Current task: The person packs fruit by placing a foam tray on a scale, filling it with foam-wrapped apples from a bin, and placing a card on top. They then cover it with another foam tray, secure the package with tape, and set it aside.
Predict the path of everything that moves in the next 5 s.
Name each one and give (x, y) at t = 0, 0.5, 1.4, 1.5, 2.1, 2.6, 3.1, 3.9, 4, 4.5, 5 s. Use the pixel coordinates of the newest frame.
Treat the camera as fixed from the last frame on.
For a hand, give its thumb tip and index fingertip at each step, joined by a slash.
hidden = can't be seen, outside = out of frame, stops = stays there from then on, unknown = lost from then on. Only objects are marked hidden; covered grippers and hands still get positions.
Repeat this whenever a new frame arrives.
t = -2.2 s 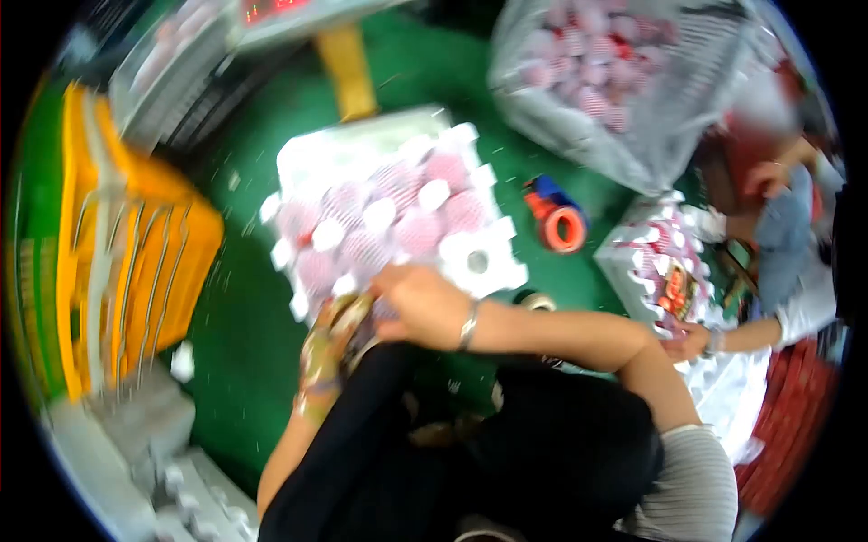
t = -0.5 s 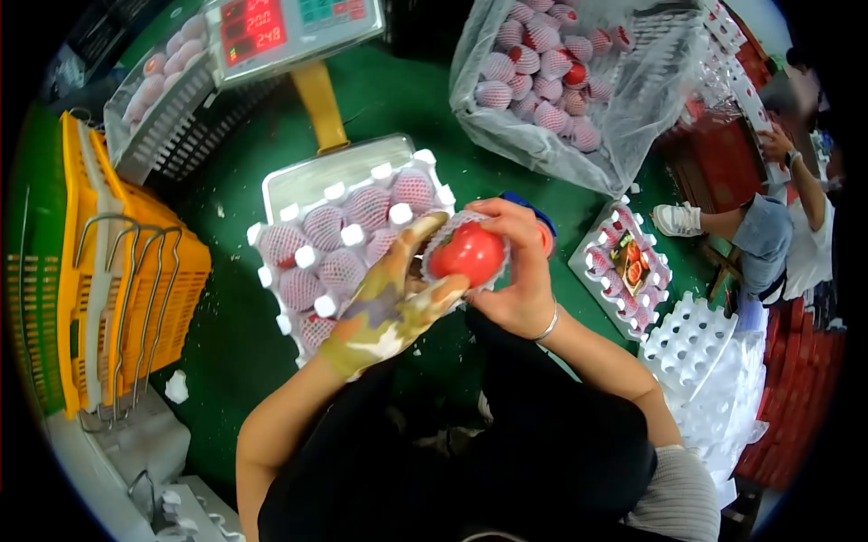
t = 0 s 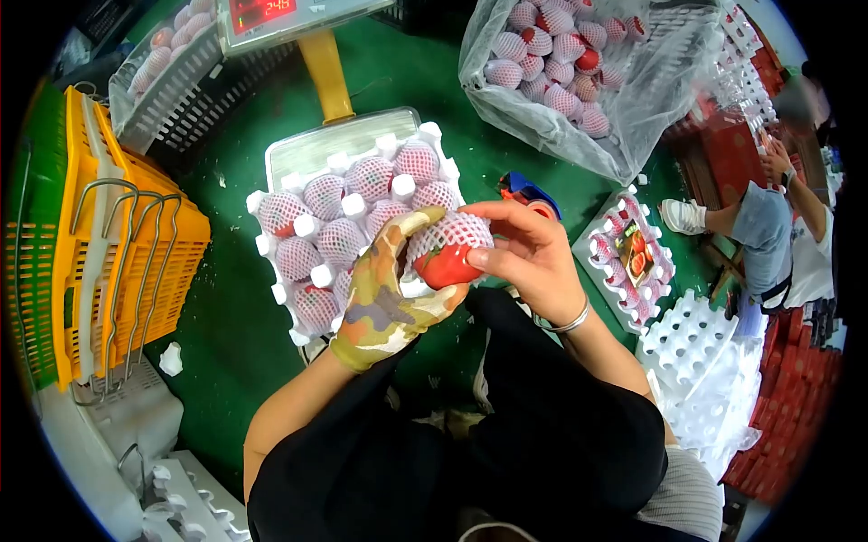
foam-netted red fruit: (450, 249) (352, 226) hidden hidden hidden hidden hidden hidden hidden hidden hidden
foam-netted red fruit: hidden hidden (559, 16) (563, 16) (407, 214) (394, 237) (403, 238) hidden hidden hidden hidden
foam-netted red fruit: hidden hidden hidden hidden hidden hidden hidden hidden (554, 28) (542, 70) (365, 299)
left hand: (461, 287)/(433, 215) (368, 248)/(326, 197) (234, 201)/(224, 175) (239, 212)/(228, 183) (428, 247)/(380, 183) (390, 246)/(375, 212) (415, 264)/(389, 219) (211, 120)/(207, 117) (216, 149)/(215, 140) (308, 168)/(301, 151) (362, 296)/(358, 271)
right hand: (474, 257)/(465, 212) (498, 250)/(495, 204) (541, 28)/(556, 11) (549, 23)/(567, 4) (449, 231)/(442, 202) (423, 246)/(429, 213) (438, 241)/(435, 218) (542, 26)/(552, 18) (536, 27)/(547, 17) (541, 107)/(540, 58) (401, 288)/(389, 279)

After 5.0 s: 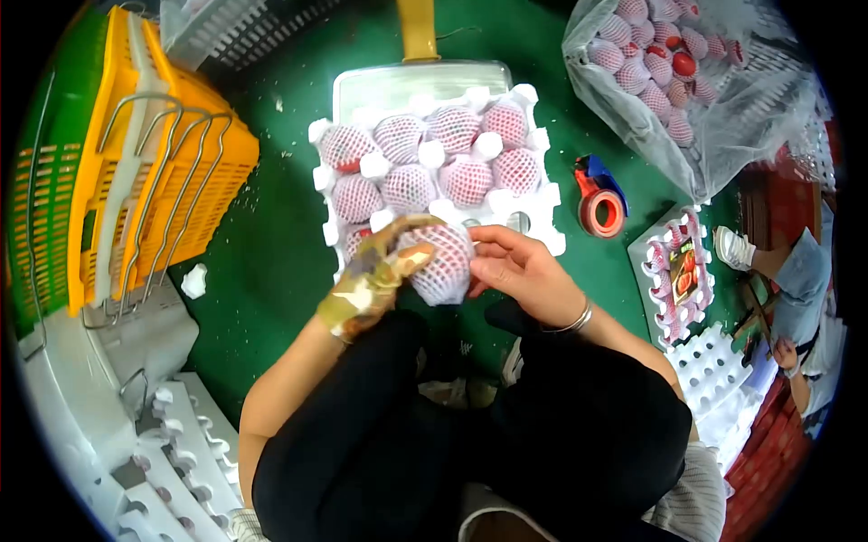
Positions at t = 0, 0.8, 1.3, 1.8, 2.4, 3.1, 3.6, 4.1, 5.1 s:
foam-netted red fruit: (438, 262) (485, 237) (472, 238) stops
foam-netted red fruit: hidden hidden (672, 35) (584, 149) (502, 258) (511, 269) (535, 227) stops
left hand: (435, 258)/(431, 227) (491, 265)/(495, 224) (480, 243)/(482, 216) (570, 163)/(557, 112) (489, 311)/(506, 209) (512, 293)/(500, 239) (412, 244)/(397, 194) (320, 234)/(296, 200) (298, 265)/(293, 249)
right hand: (481, 258)/(466, 244) (677, 60)/(681, 52) (663, 37)/(680, 27) (589, 196)/(616, 118) (545, 295)/(556, 286) (518, 322)/(542, 253) (534, 254)/(547, 205) (537, 280)/(541, 229) (392, 197)/(384, 176)

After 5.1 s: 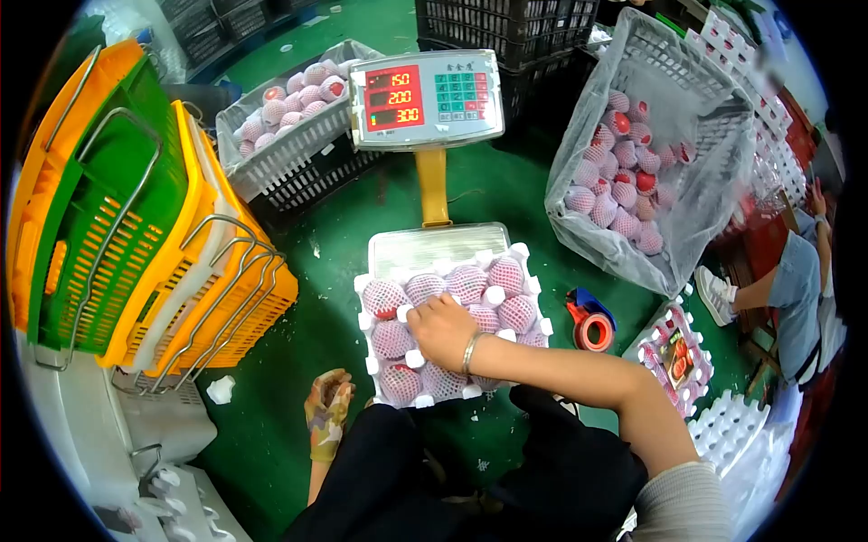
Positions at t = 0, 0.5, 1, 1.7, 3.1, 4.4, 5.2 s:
foam-netted red fruit: (433, 327) (440, 321) (645, 239) stops
foam-netted red fruit: hidden hidden hidden (647, 204) (508, 275) (432, 333) (433, 335)
left hand: (347, 385)/(341, 373) (343, 387)/(337, 377) (352, 335)/(344, 328) (371, 321)/(369, 310) (533, 296)/(511, 244) (423, 348)/(407, 321) (331, 374)/(329, 367)
right hand: (424, 337)/(418, 321) (438, 354)/(429, 313) (646, 200)/(659, 185) (642, 201)/(655, 201) (550, 287)/(544, 253) (432, 351)/(450, 323) (486, 323)/(486, 298)

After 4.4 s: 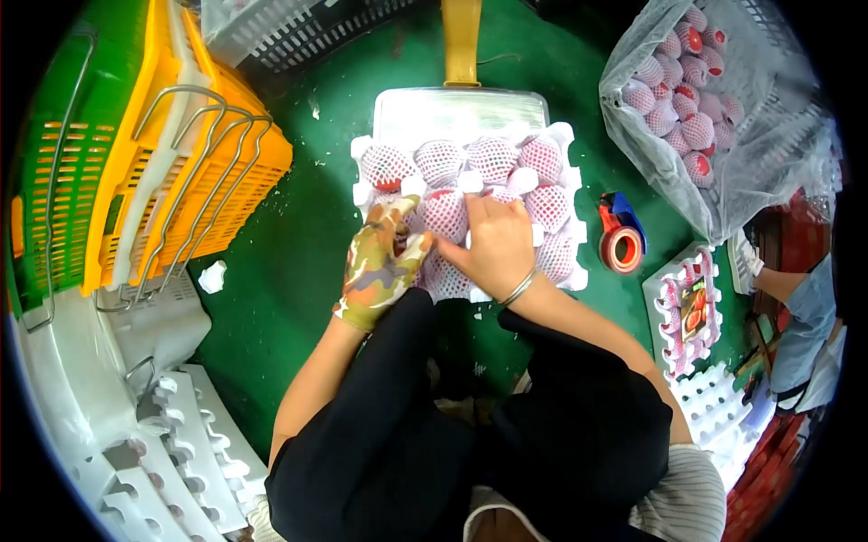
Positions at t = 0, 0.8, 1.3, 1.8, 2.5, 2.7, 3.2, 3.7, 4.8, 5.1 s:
foam-netted red fruit: (439, 161) (439, 161) (436, 153) (561, 138) (679, 138) stops
foam-netted red fruit: hidden hidden hidden hidden (691, 74) (707, 83) (506, 194) (422, 276) (435, 156) (435, 154)
left hand: (428, 238)/(412, 201) (313, 265)/(311, 256) (330, 277)/(327, 266) (326, 260)/(324, 252) (320, 262)/(319, 252) (329, 253)/(328, 243) (446, 250)/(418, 180) (362, 298)/(416, 223) (388, 130)/(384, 109) (336, 181)/(316, 154)
right hand: (441, 242)/(468, 208) (517, 220)/(523, 187) (427, 163)/(425, 147) (673, 90)/(684, 63) (687, 81)/(704, 66) (719, 101)/(716, 72) (514, 238)/(505, 150) (479, 264)/(474, 246) (416, 175)/(446, 131) (421, 166)/(460, 141)

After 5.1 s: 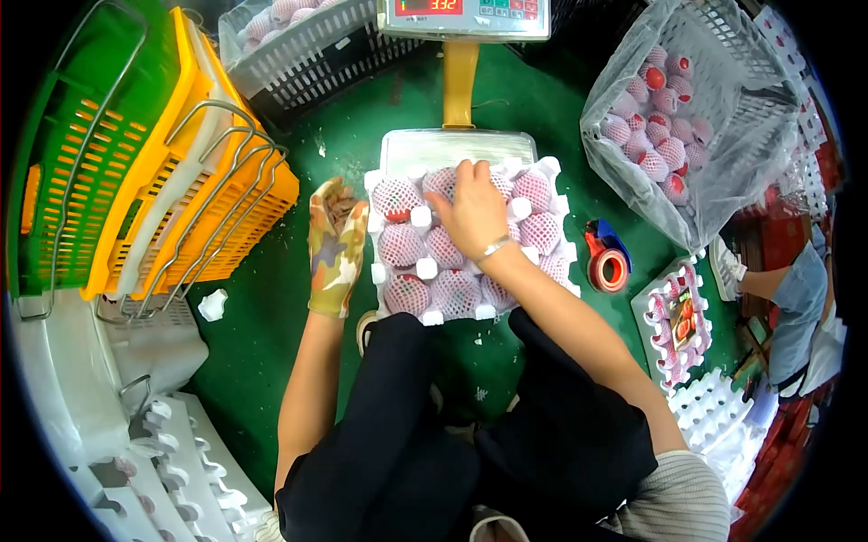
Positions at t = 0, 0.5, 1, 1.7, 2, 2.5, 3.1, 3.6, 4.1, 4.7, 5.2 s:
blue and orange tape dispenser: (606, 257) (606, 257) (606, 257) (608, 254) (615, 280) (482, 255) (626, 198) (582, 211) (587, 281) (609, 277) (624, 241)
left hand: (359, 206)/(339, 181) (305, 273)/(293, 255) (228, 494)/(212, 410) (447, 341)/(502, 374) (524, 265)/(540, 278) (390, 237)/(392, 239) (331, 184)/(331, 187) (372, 201)/(371, 195) (453, 237)/(496, 248) (336, 242)/(335, 243) (347, 240)/(346, 245)
right hand: (432, 195)/(465, 174) (594, 246)/(603, 222) (572, 263)/(575, 248) (618, 257)/(624, 232) (642, 287)/(642, 239) (529, 268)/(471, 243) (659, 224)/(625, 195) (589, 217)/(576, 211) (616, 311)/(603, 273) (653, 301)/(618, 278) (654, 264)/(628, 238)

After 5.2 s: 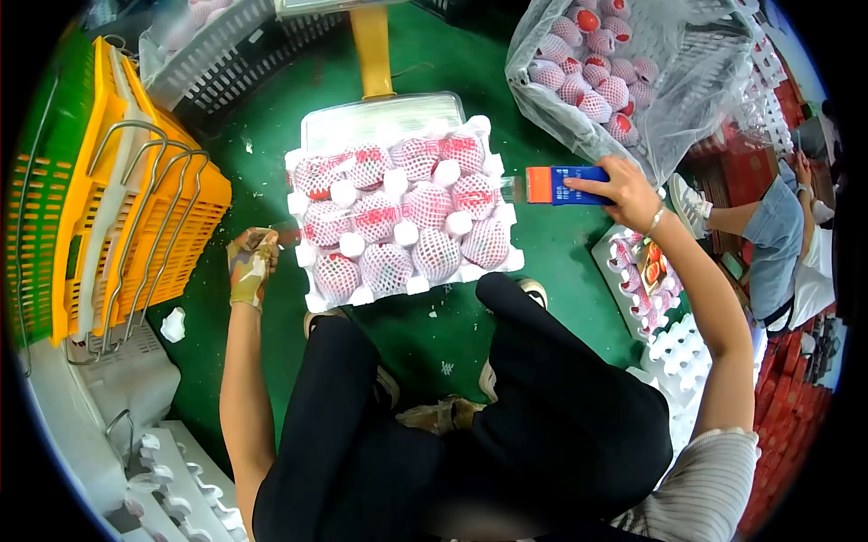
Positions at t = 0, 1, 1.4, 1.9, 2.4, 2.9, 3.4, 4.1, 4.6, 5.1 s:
blue and orange tape dispenser: (567, 186) (495, 253) (463, 277) (446, 280) (460, 284) (450, 283) (440, 312) (575, 229) (534, 228) (562, 216)
left hand: (275, 232)/(275, 237) (359, 257)/(412, 254) (344, 277)/(368, 258) (344, 296)/(341, 271) (366, 315)/(363, 285) (286, 282)/(332, 262) (345, 302)/(353, 302) (296, 275)/(296, 278) (288, 253)/(294, 245) (280, 240)/(280, 222)
right hand: (606, 206)/(571, 182) (527, 291)/(508, 244) (487, 307)/(461, 253) (469, 315)/(459, 246) (487, 310)/(459, 282) (476, 303)/(446, 280) (500, 325)/(445, 314) (612, 242)/(580, 223) (546, 234)/(529, 222) (565, 212)/(582, 181)

